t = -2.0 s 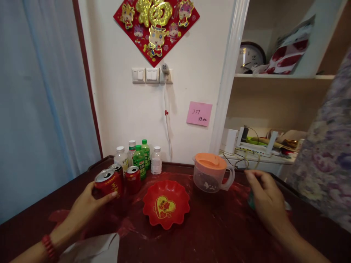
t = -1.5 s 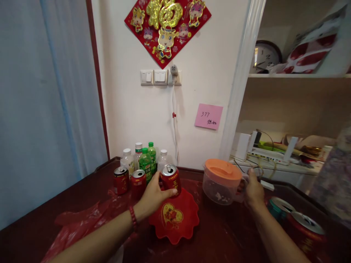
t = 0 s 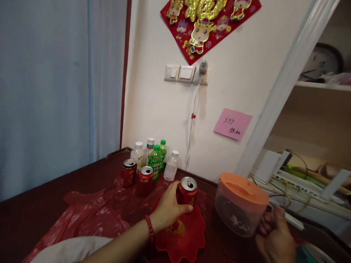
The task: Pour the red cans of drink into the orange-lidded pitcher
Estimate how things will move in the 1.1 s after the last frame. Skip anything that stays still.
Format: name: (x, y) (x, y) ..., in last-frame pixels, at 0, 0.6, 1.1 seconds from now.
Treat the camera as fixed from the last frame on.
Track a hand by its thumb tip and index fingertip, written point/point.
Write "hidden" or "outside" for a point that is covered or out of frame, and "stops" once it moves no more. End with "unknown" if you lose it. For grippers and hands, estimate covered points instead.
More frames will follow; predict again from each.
red drink can: (187, 194) (185, 201) (184, 205)
clear pitcher with orange lid: (240, 205) (238, 201) (234, 201)
left hand: (193, 210)/(186, 185) (189, 223)/(180, 194) (185, 234)/(185, 194)
right hand: (274, 205)/(273, 218) (268, 190)/(269, 201) (262, 185)/(267, 196)

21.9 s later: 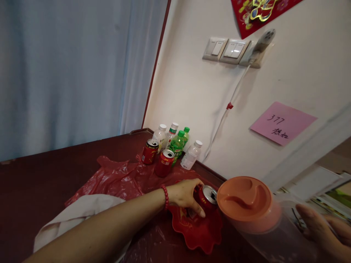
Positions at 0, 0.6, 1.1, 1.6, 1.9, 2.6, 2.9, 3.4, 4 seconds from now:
red drink can: (205, 199) (205, 199) (205, 199) (208, 198) (213, 199) (215, 201) (213, 199) (217, 201) (217, 201)
clear pitcher with orange lid: hidden hidden hidden hidden (268, 210) (251, 191) (249, 189) (252, 187) (252, 187)
left hand: (204, 221)/(205, 192) (203, 221)/(204, 190) (205, 222)/(205, 191) (207, 220)/(207, 192) (210, 217)/(210, 192) (212, 216)/(212, 192) (210, 213)/(213, 189) (216, 215)/(217, 189) (217, 210)/(215, 184)

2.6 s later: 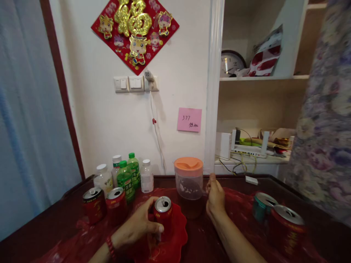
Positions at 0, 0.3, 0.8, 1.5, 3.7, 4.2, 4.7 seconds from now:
red drink can: (163, 215) (163, 214) (165, 214) (167, 213) hidden (258, 207) (268, 219)
left hand: (164, 232)/(165, 206) (164, 230)/(166, 203) (166, 228)/(168, 200) (167, 222)/(168, 195) unknown

